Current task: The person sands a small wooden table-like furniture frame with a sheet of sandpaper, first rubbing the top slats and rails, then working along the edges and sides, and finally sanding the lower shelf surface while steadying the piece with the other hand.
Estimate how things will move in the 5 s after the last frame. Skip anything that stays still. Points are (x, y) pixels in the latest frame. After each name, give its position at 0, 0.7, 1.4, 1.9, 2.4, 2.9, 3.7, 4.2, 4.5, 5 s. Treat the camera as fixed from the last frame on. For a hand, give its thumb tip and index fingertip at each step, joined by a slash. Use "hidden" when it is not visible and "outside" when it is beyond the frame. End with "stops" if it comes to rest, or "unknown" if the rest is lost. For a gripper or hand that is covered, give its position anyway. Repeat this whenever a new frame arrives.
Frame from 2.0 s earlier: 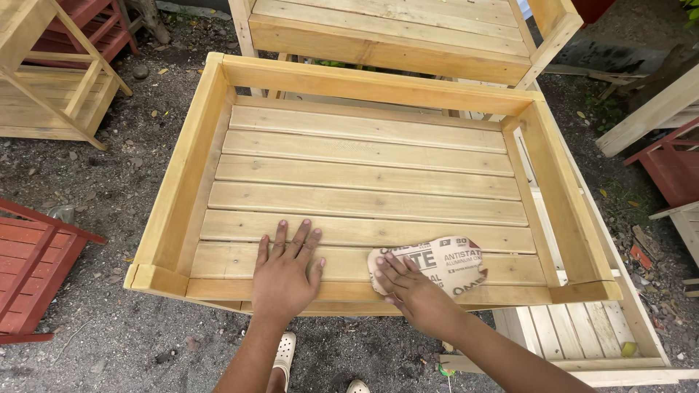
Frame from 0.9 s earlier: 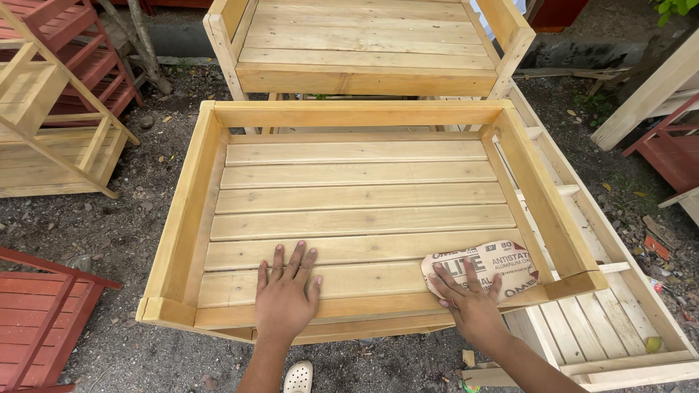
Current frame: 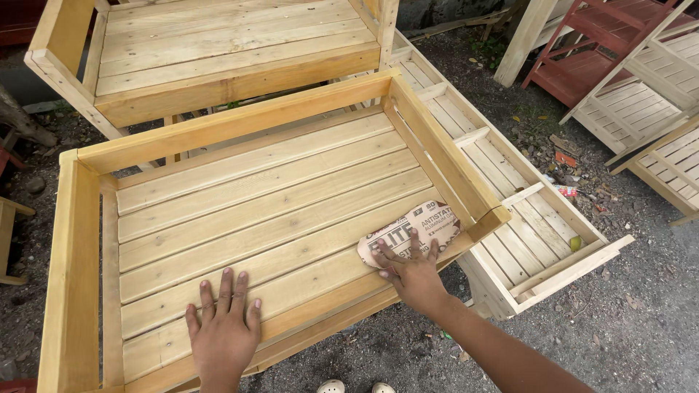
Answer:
maroon sandpaper sheet with printed backing: (411, 234) (376, 279) (298, 292) (397, 254) (407, 249) (396, 241) (395, 245) (394, 242) (413, 221) (386, 235)
left hand: (256, 304)/(242, 275) (361, 305)/(368, 284) (347, 325)/(363, 298) (456, 276)/(461, 251) (462, 259)/(468, 247) (451, 255)/(457, 244) (446, 260)/(457, 244) (448, 253)/(455, 237) (464, 233)/(467, 220) (436, 246)/(443, 231)
right hand: (384, 274)/(372, 255) (394, 281)/(385, 270) (484, 240)/(497, 241) (483, 245)/(496, 250) (481, 246)/(495, 250) (476, 245)/(490, 247) stops

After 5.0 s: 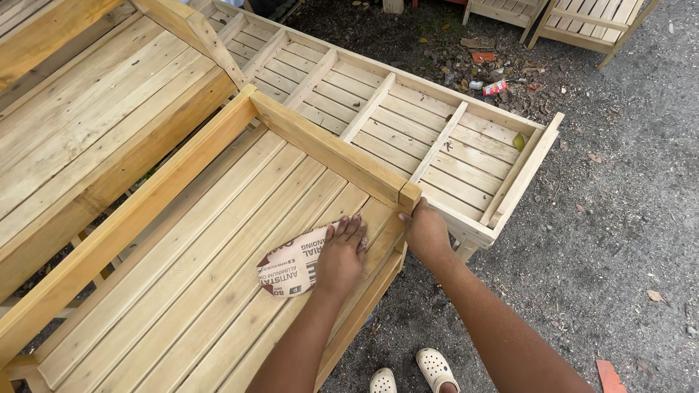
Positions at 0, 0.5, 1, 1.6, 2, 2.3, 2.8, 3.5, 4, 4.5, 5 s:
maroon sandpaper sheet with printed backing: (306, 260) (318, 243) (298, 282) outside (285, 276) outside (280, 320) (300, 304) outside outside outside
left hand: (362, 242)/(363, 222) (375, 223)/(370, 204) (358, 262)/(355, 238) outside/(260, 365) (338, 267)/(336, 244) (256, 375)/(254, 345) (342, 319)/(341, 287) (353, 288)/(343, 269) (283, 346)/(255, 330) outside outside
right hand: (402, 215)/(418, 210) (401, 215)/(417, 208) (402, 219)/(419, 215) (396, 221)/(414, 213) (391, 222)/(409, 215) (384, 223)/(401, 215) (380, 220)/(395, 213) (385, 212)/(400, 204) (381, 209)/(401, 190) (343, 260)/(334, 226) (338, 286)/(324, 233)

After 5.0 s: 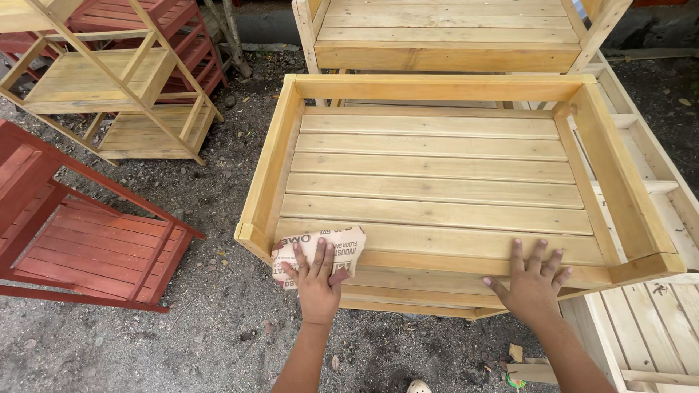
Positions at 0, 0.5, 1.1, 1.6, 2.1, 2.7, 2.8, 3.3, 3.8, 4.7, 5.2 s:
maroon sandpaper sheet with printed backing: (317, 255) (304, 250) (369, 239) (381, 239) (312, 231) (400, 244) (431, 249) (413, 260) (368, 266) (422, 273) (325, 267)
left hand: (339, 275)/(334, 244) (332, 255)/(328, 240) (386, 255)/(383, 243) (380, 260)/(384, 243) (329, 253)/(325, 233) (389, 269)/(393, 250) (414, 275)/(422, 258) (383, 275)/(401, 257) (340, 280)/(360, 262) (401, 291)/(431, 271) (318, 282)/(349, 261)
right hand: (482, 276)/(516, 237) (467, 280)/(491, 237) (470, 275)/(492, 231) (472, 273)/(489, 231) (473, 273)/(491, 229) (472, 274)/(487, 231) (473, 272)/(485, 229) (479, 280)/(481, 233) (467, 280)/(478, 236) (610, 282)/(615, 283) (591, 282)/(608, 291)

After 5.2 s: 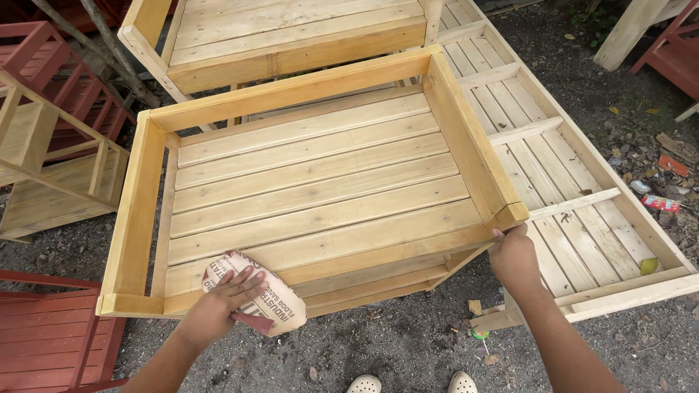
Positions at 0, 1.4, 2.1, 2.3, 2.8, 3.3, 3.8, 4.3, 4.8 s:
maroon sandpaper sheet with printed backing: (255, 293) (426, 263) (438, 238) (461, 250) (441, 255) (419, 264) (403, 262) (400, 257) (259, 279)
left hand: (252, 309)/(277, 279) (415, 275)/(446, 261) (431, 254)/(461, 258) (444, 263)/(473, 259) (428, 265)/(454, 259) (409, 272)/(439, 263) (392, 274)/(422, 260) (395, 268)/(415, 247) (260, 296)/(254, 263)
right hand: (497, 231)/(513, 235) (501, 233)/(518, 242) (494, 232)/(508, 241) (495, 232)/(509, 242) (495, 230)/(507, 232) (492, 231)/(509, 237) (492, 230)/(506, 240) (483, 225)/(497, 230) (484, 225)/(502, 228)

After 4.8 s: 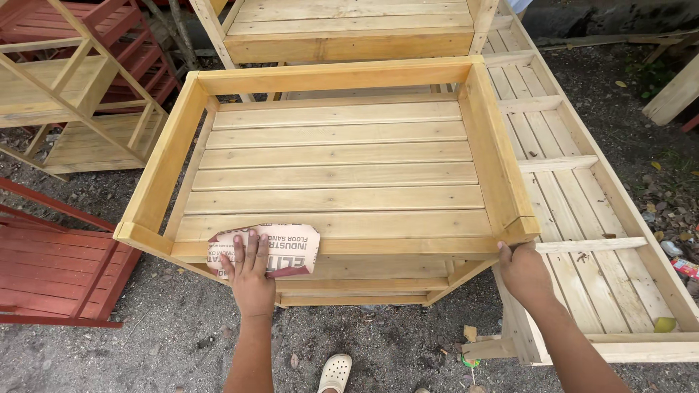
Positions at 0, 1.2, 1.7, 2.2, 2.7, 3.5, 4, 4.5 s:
maroon sandpaper sheet with printed backing: (265, 251) (282, 257) (284, 254) (236, 260) (390, 258) (339, 283) (179, 295) (233, 284)
left hand: (263, 268)/(265, 234) (299, 269)/(295, 242) (301, 270)/(292, 241) (258, 272)/(253, 244) (385, 269)/(387, 235) (344, 286)/(341, 277) (173, 287)/(195, 267) (236, 274)/(257, 264)
right hand: (502, 245)/(520, 253) (474, 257)/(464, 235) (357, 269)/(355, 228) (353, 266)/(345, 228) (441, 240)/(439, 219) (389, 252)/(383, 230) (323, 263)/(302, 249) (324, 265)/(303, 250)

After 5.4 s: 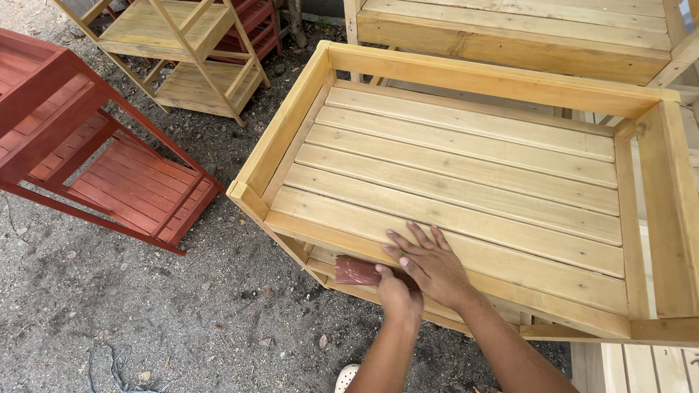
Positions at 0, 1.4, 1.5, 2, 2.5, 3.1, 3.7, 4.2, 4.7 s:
maroon sandpaper sheet with printed backing: (368, 273) (335, 264) (365, 273) (320, 257) (389, 278) (275, 235) (283, 257) (303, 264) (382, 283)
left hand: (374, 265)/(383, 249) (336, 252)/(348, 241) (373, 263)/(385, 250) (329, 244)/(339, 237) (394, 269)/(403, 258) (292, 231)/(290, 230) (308, 253)/(308, 246) (326, 261)/(329, 254) (387, 272)/(376, 264)
right hand: (402, 257)/(384, 244) (558, 277)/(523, 261) (556, 276)/(524, 260) (569, 282)/(538, 268) (449, 264)/(433, 251) (392, 256)/(371, 240) (379, 262)/(356, 251) (388, 261)/(364, 249) (397, 260)/(370, 250)

